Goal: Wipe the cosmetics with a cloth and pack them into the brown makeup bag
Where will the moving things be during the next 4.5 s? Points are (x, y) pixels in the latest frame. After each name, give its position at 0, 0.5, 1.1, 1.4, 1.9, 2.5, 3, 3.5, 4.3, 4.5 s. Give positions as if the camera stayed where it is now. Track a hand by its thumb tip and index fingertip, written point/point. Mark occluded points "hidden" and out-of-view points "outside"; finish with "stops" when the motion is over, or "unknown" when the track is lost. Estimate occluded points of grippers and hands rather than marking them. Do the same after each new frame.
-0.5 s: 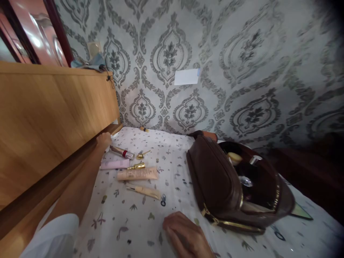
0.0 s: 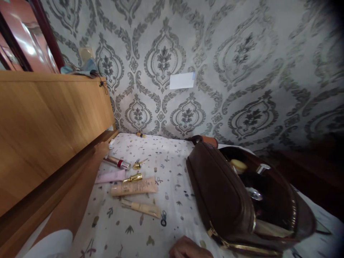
white wiping cloth: (111, 151) (120, 145) (177, 247) (164, 216) (163, 210) (168, 217) (170, 225) (177, 223) (168, 200) (189, 189)
white cosmetic tube: hidden (127, 146) (187, 209) (184, 207) (169, 225) (172, 224) (177, 201) (197, 217) (198, 203) (226, 194)
left hand: (112, 148)/(108, 146) (122, 146)/(119, 147) (172, 236)/(178, 234) (162, 196)/(163, 189) (173, 198)/(164, 181) (179, 207)/(168, 192) (185, 219)/(181, 207) (181, 240)/(187, 221) (183, 190)/(174, 184) (206, 179)/(195, 173)

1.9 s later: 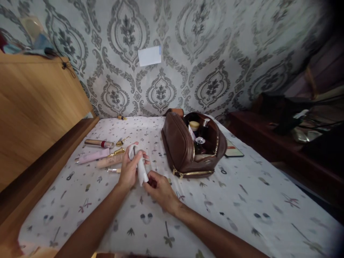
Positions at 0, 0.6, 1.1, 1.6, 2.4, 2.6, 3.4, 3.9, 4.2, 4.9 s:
white wiping cloth: (137, 162) (142, 166) (144, 171) (149, 169) (136, 151) (148, 139) (209, 123) (208, 129) (208, 127) (157, 160)
white cosmetic tube: (142, 171) (145, 169) (148, 155) (162, 162) (156, 149) (169, 137) (209, 132) (207, 133) stops
left hand: (142, 151)/(138, 144) (147, 156)/(143, 152) (153, 164)/(153, 160) (151, 177)/(156, 166) (145, 141)/(141, 141) (157, 129)/(153, 129) (203, 126)/(206, 125) (200, 130)/(204, 128) (203, 130)/(205, 126) (163, 160)/(161, 164)
right hand: (144, 183)/(147, 186) (142, 178)/(148, 180) (144, 175)/(149, 176) (158, 161)/(157, 167) (157, 165)/(155, 170) (155, 166)/(154, 172) (154, 169)/(152, 173) (155, 170)/(151, 174) (154, 171)/(151, 174) (148, 170)/(150, 179)

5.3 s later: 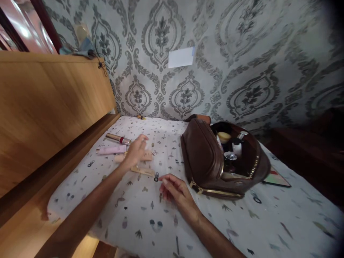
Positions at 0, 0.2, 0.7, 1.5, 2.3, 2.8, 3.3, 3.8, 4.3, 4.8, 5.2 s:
white wiping cloth: hidden hidden hidden (152, 174) (143, 161) (150, 167) (157, 172) (164, 178) (160, 178) (151, 165) (161, 175)
slim cream tube with silver cap: (141, 171) (141, 171) (142, 167) (161, 170) (166, 168) (175, 186) (174, 171) (170, 162) (165, 161) (173, 159) (163, 160)
left hand: (145, 141)/(149, 141) (133, 140)/(136, 140) (140, 167)/(138, 169) (165, 170)/(163, 169) (140, 147)/(148, 148) unknown
right hand: (162, 178)/(158, 182) (164, 176)/(159, 179) (162, 178)/(158, 180) (159, 188)/(158, 190) (159, 184)/(158, 183) (156, 191)/(151, 183) (159, 187)/(157, 178) (165, 182)/(163, 173) (168, 176)/(166, 177) (170, 176)/(169, 172) (166, 182)/(162, 176)

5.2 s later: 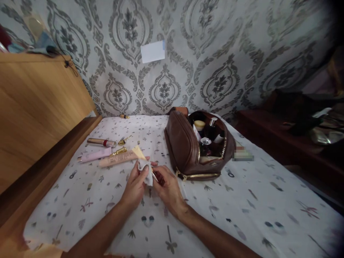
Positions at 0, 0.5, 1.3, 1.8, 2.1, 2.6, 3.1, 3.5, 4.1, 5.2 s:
white wiping cloth: (146, 172) (132, 166) (128, 164) (124, 163) (122, 162) (144, 174) (146, 173) (152, 175) (147, 174) hidden
slim cream tube with silver cap: (142, 158) (138, 167) (137, 170) (140, 174) (137, 172) (142, 158) (146, 156) (161, 161) (167, 163) hidden
left hand: (149, 166)/(149, 161) (133, 156)/(135, 156) (128, 155)/(130, 152) (125, 154)/(125, 155) (124, 153)/(126, 152) (145, 163)/(148, 159) (152, 170)/(154, 162) (151, 180)/(154, 165) (150, 173)/(145, 177) unknown
right hand: (153, 177)/(148, 173) (142, 183)/(142, 176) (142, 183)/(143, 182) (146, 184)/(144, 183) (142, 184)/(142, 185) (146, 177)/(145, 184) (148, 176)/(147, 180) (157, 166)/(154, 169) (164, 161)/(160, 162) (154, 173)/(149, 176)

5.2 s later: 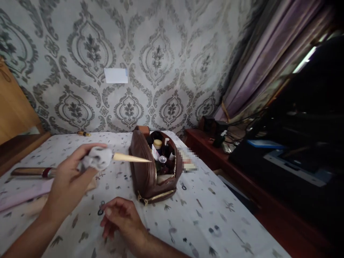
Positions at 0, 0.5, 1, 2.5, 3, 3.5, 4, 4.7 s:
white wiping cloth: hidden (141, 130) (155, 134) (161, 135) (160, 139) (155, 125) (158, 138) (163, 145)
slim cream tube with silver cap: hidden (154, 141) (161, 147) (163, 144) (162, 146) (162, 140) stops

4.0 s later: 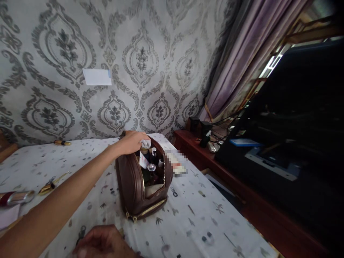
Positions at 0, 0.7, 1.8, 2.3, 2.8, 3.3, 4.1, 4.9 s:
white wiping cloth: (145, 144) (151, 152) (155, 165) (156, 164) (157, 161) hidden hidden outside
small gold cone-shaped applicator: (48, 188) (48, 188) (48, 188) (48, 188) (48, 188) hidden hidden (81, 245)
left hand: (137, 143)/(151, 145) (142, 148)/(159, 147) (149, 157)/(160, 163) (148, 156)/(160, 161) (148, 157)/(160, 158) (73, 164)/(82, 157) (48, 184)/(53, 183) outside/(80, 236)

